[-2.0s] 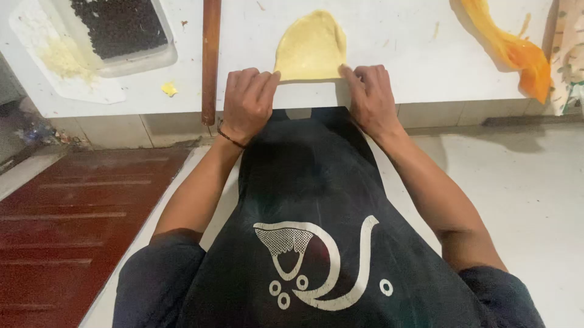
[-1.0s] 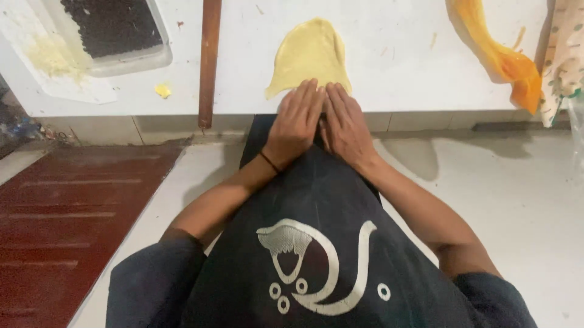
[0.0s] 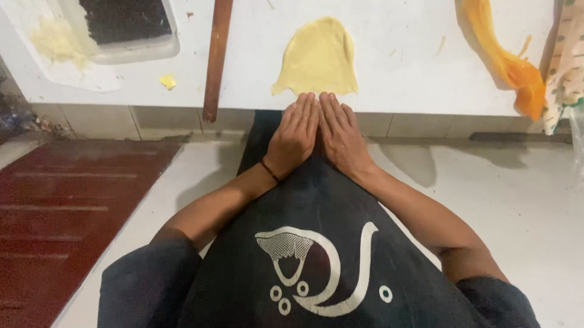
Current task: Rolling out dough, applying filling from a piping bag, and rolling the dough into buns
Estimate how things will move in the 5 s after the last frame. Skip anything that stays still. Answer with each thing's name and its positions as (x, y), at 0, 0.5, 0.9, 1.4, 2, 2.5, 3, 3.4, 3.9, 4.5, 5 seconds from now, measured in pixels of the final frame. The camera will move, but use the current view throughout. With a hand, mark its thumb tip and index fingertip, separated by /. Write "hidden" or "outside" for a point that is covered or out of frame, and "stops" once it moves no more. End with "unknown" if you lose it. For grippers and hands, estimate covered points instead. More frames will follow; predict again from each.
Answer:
left hand: (315, 124)/(318, 102) (292, 121)/(294, 103) (301, 127)/(305, 107) (302, 47)/(299, 34) (268, 21)/(271, 32) (289, 113)/(291, 60) (281, 117)/(276, 71) (289, 37)/(290, 10) (290, 46)/(290, 41) (276, 107)/(286, 59) (277, 124)/(275, 85)
right hand: (319, 127)/(316, 104) (329, 132)/(330, 109) (332, 133)/(337, 107) (342, 51)/(339, 45) (365, 34)/(359, 39) (345, 117)/(348, 68) (350, 123)/(355, 76) (353, 42)/(362, 39) (331, 62)/(327, 44) (348, 105)/(351, 61) (347, 117)/(357, 82)

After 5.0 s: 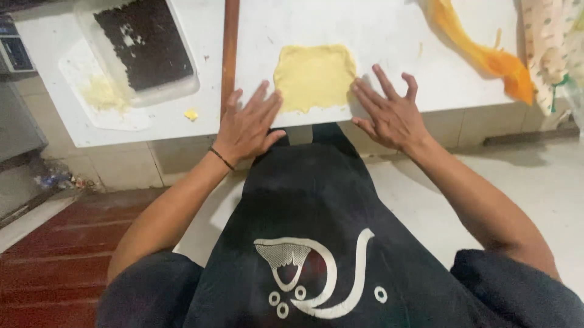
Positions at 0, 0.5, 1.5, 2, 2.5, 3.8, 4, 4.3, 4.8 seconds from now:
piping bag of orange filling: (475, 53) (471, 45) (462, 62) (341, 102) (330, 104) (367, 90) (349, 94) (311, 98) (361, 93)
left hand: (287, 134)/(281, 101) (275, 88)/(275, 74) outside (396, 201)/(390, 208) (374, 181)/(359, 192) (412, 179)/(394, 190) (404, 196)/(390, 202) (389, 186)/(373, 197) (418, 190)/(398, 199)
right hand: (349, 119)/(353, 88) (450, 64)/(479, 38) (431, 61)/(427, 49) (340, 69)/(319, 86) (333, 65)/(305, 83) (388, 51)/(363, 73) (366, 55)/(345, 77) (320, 59)/(304, 86) (388, 44)/(376, 68)

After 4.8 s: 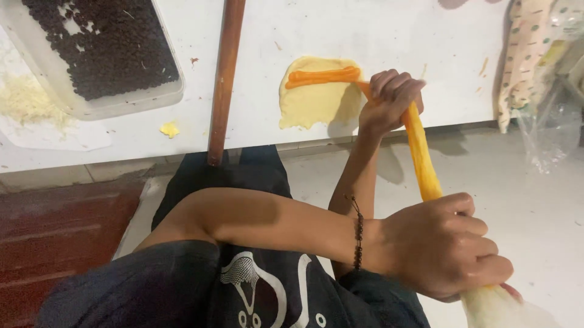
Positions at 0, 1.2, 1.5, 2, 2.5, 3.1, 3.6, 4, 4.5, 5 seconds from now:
pale yellow dough: (321, 93) (317, 99) (321, 98) (322, 99) (329, 108) (327, 105) (325, 108) (322, 104) (327, 106) (325, 109)
piping bag of orange filling: (418, 144) outside stops
left hand: (509, 272)/(473, 269) (288, 58)/(283, 63) (300, 67)/(293, 73) (303, 72)/(294, 72) (296, 90)/(294, 99) (290, 124)/(297, 110) (296, 98)/(293, 88) (289, 92)/(286, 93) (302, 120)/(303, 117) (284, 124)/(289, 119)
right hand: (427, 80)/(405, 99) (365, 70)/(353, 66) (346, 67)/(344, 66) (350, 73)/(344, 61) (358, 88)/(358, 86) (371, 124)/(360, 111) (364, 90)/(368, 78) (364, 87)/(364, 86) (357, 115)/(354, 114) (357, 127)/(362, 113)

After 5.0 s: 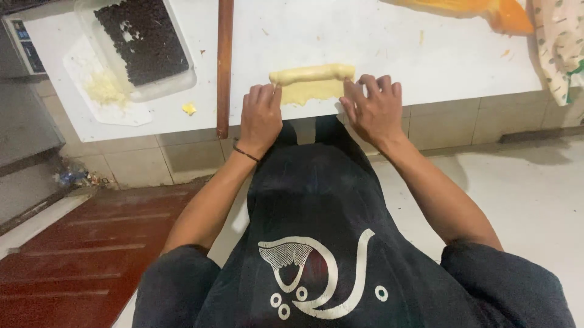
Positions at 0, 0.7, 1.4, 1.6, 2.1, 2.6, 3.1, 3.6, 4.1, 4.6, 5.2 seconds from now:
pale yellow dough: (312, 81) (311, 85) (315, 86) (317, 89) (312, 102) (317, 104) (308, 74) (313, 74) (309, 73) (305, 68) (301, 55)
left hand: (272, 96)/(278, 92) (285, 82)/(282, 84) (280, 95)/(280, 90) (283, 105)/(282, 103) (293, 118)/(286, 113) (290, 114)/(289, 104) (288, 94)/(278, 65) (274, 76)/(270, 73) (287, 87)/(281, 69) (305, 77)/(301, 63) (297, 66)/(289, 57)
right hand: (344, 95)/(349, 83) (337, 78)/(336, 73) (362, 79)/(356, 67) (354, 93)/(350, 91) (342, 111)/(341, 107) (351, 108)/(344, 96) (341, 87)/(340, 74) (354, 68)/(356, 68) (336, 78)/(334, 61) (316, 74)/(313, 57) (308, 62)/(314, 48)

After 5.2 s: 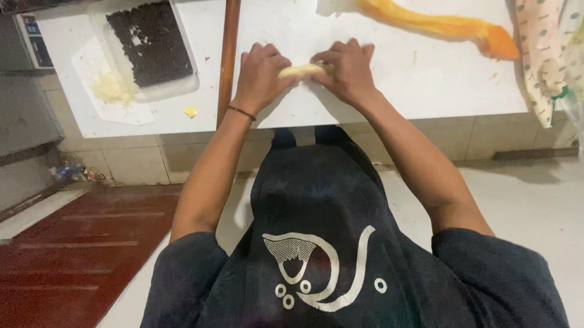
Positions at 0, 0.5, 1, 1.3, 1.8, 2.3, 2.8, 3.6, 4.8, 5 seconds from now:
left hand: (297, 81)/(290, 72) (273, 78)/(269, 70) (288, 71)/(281, 59) (298, 61)/(294, 48) (310, 62)/(303, 55) (309, 74)/(303, 66) (307, 79)/(305, 72) (302, 59)/(304, 57) (301, 66)/(301, 63) (302, 79)/(300, 73)
right hand: (307, 78)/(314, 64) (339, 81)/(339, 67) (334, 82)/(332, 63) (327, 63)/(324, 48) (321, 54)/(320, 46) (312, 66)/(315, 55) (310, 80)/(309, 73) (310, 58)/(314, 61) (303, 69)/(308, 67) (304, 76)/(310, 70)

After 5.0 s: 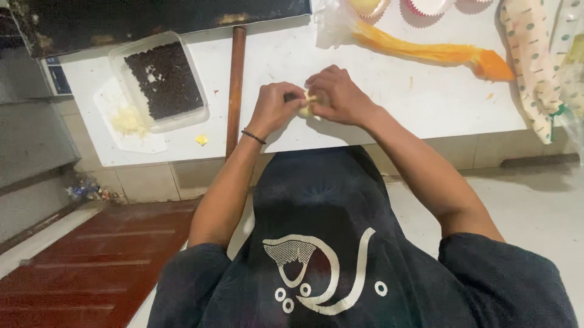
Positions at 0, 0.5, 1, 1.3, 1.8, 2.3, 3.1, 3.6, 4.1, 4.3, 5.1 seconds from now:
pale yellow dough: (308, 105) (314, 116) (315, 117) (317, 118) (319, 117) (315, 105) (311, 99) (315, 100) (314, 104) (310, 111) (312, 109)
left hand: (305, 104)/(304, 99) (312, 122)/(308, 118) (311, 120)/(312, 115) (316, 119)/(316, 119) (317, 125)/(316, 118) (315, 111)/(311, 105) (310, 114)/(310, 107) (311, 104)/(309, 106) (307, 103)/(306, 87) (312, 97)/(313, 96) (310, 96)/(310, 96)
right hand: (307, 102)/(312, 96) (319, 124)/(320, 115) (321, 117)/(322, 117) (320, 119)/(323, 121) (321, 122)/(324, 123) (319, 111)/(317, 98) (317, 110)/(316, 108) (317, 106)/(318, 104) (316, 102)/(320, 92) (313, 96)/(318, 94) (321, 97)/(323, 81)

